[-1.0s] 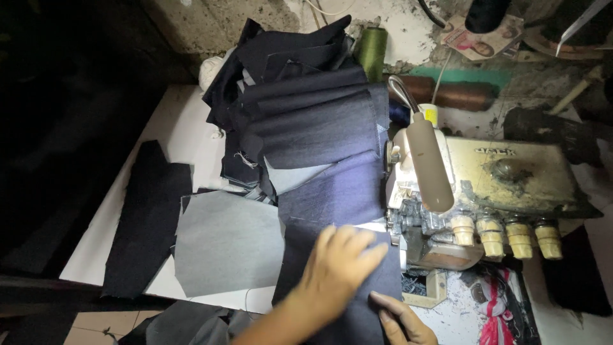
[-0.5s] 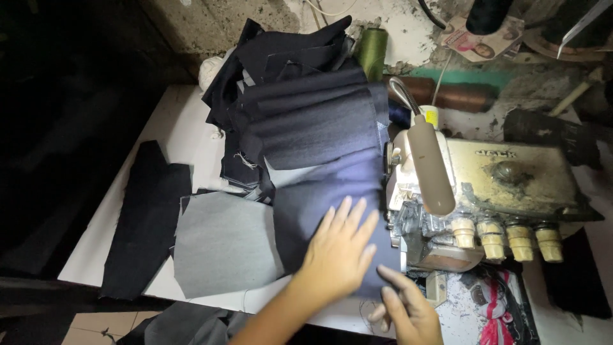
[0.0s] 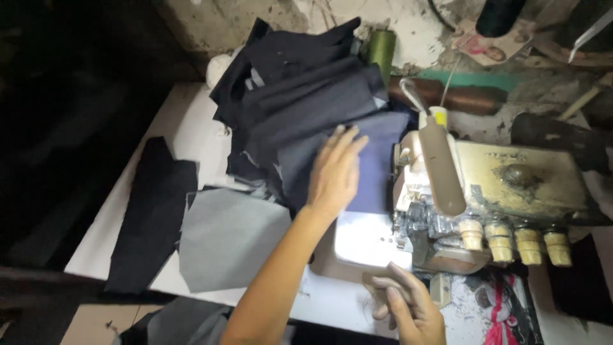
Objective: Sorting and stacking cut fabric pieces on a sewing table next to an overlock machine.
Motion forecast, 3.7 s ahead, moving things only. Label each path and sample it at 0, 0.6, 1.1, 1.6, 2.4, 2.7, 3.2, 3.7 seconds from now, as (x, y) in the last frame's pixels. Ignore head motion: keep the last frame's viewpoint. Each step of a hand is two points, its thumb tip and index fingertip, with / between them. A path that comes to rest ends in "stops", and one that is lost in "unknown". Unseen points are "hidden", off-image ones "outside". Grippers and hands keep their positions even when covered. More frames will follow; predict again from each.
dark denim panel: (340, 167) (330, 175) stops
dark denim panel with grey reverse: (232, 240) (226, 242) (309, 316) (347, 283) (326, 215) (327, 174) (296, 194) (296, 194)
dark denim piece with curved edge: hidden hidden hidden hidden hidden hidden (366, 298) (382, 297)
left hand: (352, 162)/(363, 143) (258, 283)/(263, 273) (336, 278)/(339, 285) (382, 245)/(375, 225) (379, 226)/(379, 192) (361, 178)/(361, 157) (349, 297)/(337, 295) (403, 318)/(397, 306)
right hand: (392, 292)/(392, 265) (389, 315)/(390, 289) (390, 328)/(386, 290) (382, 323)/(377, 301) (385, 286)/(382, 260) (385, 295)/(381, 272) (394, 296)/(381, 277) (430, 286)/(439, 284)

